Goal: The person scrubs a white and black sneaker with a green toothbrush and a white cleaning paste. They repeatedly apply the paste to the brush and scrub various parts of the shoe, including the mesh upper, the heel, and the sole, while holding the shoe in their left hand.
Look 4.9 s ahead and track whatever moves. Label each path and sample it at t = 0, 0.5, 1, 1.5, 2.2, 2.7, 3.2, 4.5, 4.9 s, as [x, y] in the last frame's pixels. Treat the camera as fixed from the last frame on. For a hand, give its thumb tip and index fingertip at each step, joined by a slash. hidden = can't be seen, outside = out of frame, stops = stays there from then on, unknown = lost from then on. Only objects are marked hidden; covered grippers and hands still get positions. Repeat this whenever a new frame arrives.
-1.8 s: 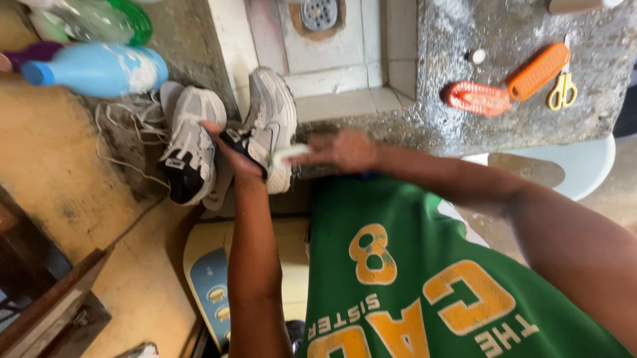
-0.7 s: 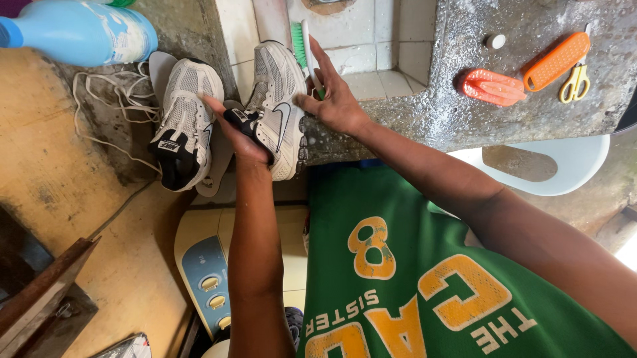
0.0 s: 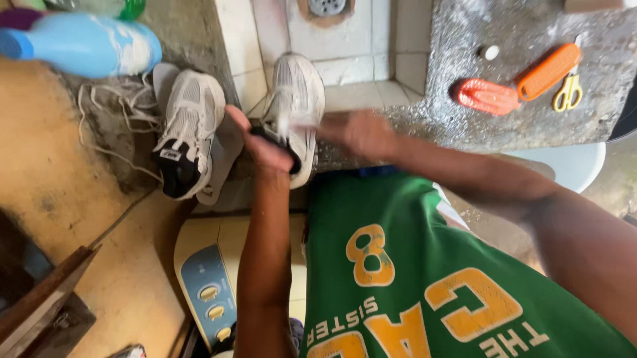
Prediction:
white and black sneaker: [294, 117] [300, 116] [296, 111] [270, 117] [277, 93] [276, 104] [295, 119] [294, 124] [301, 129]
green and white toothbrush: [307, 124] [320, 48] [318, 66] [317, 87] [307, 131] [354, 25] outside [305, 120] [322, 105]
left hand: [229, 111]/[284, 89] [246, 118]/[298, 94] [269, 132]/[297, 105] [338, 137]/[307, 105] [332, 136]/[311, 102] [337, 140]/[307, 103] [313, 138]/[309, 112] [247, 128]/[287, 108] [279, 138]/[303, 118]
right hand: [328, 122]/[302, 111] [341, 63]/[308, 43] unknown

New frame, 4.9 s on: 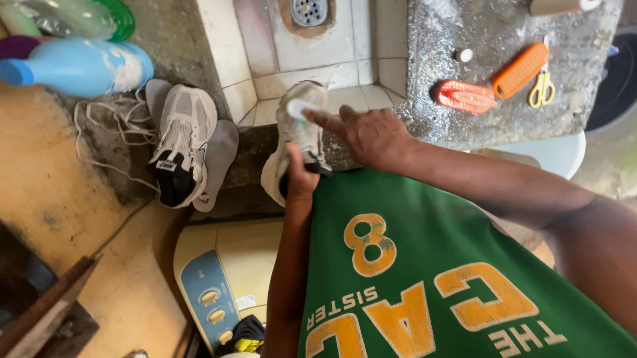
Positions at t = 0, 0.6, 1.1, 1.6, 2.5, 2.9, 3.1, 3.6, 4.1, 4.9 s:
white and black sneaker: [297, 139] [292, 133] [308, 108] [338, 93] [390, 60] [412, 45] [418, 41] [408, 63] [293, 133] [295, 133]
green and white toothbrush: [314, 115] [316, 66] [411, 140] [411, 140] [411, 140] [411, 140] [411, 140] [411, 140] [411, 140] [378, 99]
small white bottle of cleaning paste: [562, 5] [562, 5] [562, 5] outside outside outside outside hidden [608, 9] [554, 38]
left hand: [276, 150]/[298, 129] [279, 143]/[294, 124] [252, 108]/[306, 89] [275, 88]/[337, 70] [322, 54]/[403, 47] [341, 40]/[423, 45] [346, 30]/[428, 30] [336, 49]/[417, 40] [229, 135]/[288, 107] [245, 143]/[290, 113]
right hand: [340, 144]/[301, 110] [341, 105]/[322, 71] [454, 122]/[473, 97] [530, 16]/outside [438, 110]/[425, 106] [483, 96]/[474, 97] [489, 89]/[468, 94] [498, 86]/[521, 37] [536, 28]/[563, 14] [390, 111]/[392, 102]

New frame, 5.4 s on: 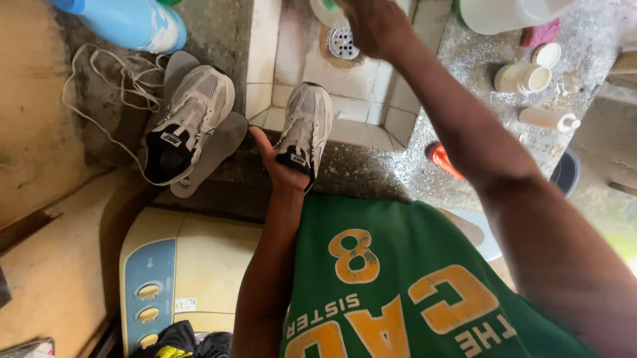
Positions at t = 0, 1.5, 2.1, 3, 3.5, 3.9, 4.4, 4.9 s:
white and black sneaker: [305, 132] [294, 127] [306, 125] [294, 126] [295, 126] [285, 123] [249, 139] [276, 133]
green and white toothbrush: [332, 10] [340, 135] [347, 152] [349, 89] [337, 103] [349, 86] [341, 120] [303, 174]
left hand: [252, 133]/[302, 112] [286, 144]/[236, 108] [307, 155]/[257, 98] [246, 110]/[300, 103] [245, 115]/[295, 106] [266, 130]/[290, 118] [280, 156]/[301, 161] [299, 149]/[304, 141]
right hand: [366, 13]/outside [339, 161]/[331, 129] [330, 167]/[343, 131] [339, 136]/[331, 95] [339, 128]/[319, 100] [346, 125]/[330, 93] [349, 143]/[325, 119] [321, 189]/[289, 172]

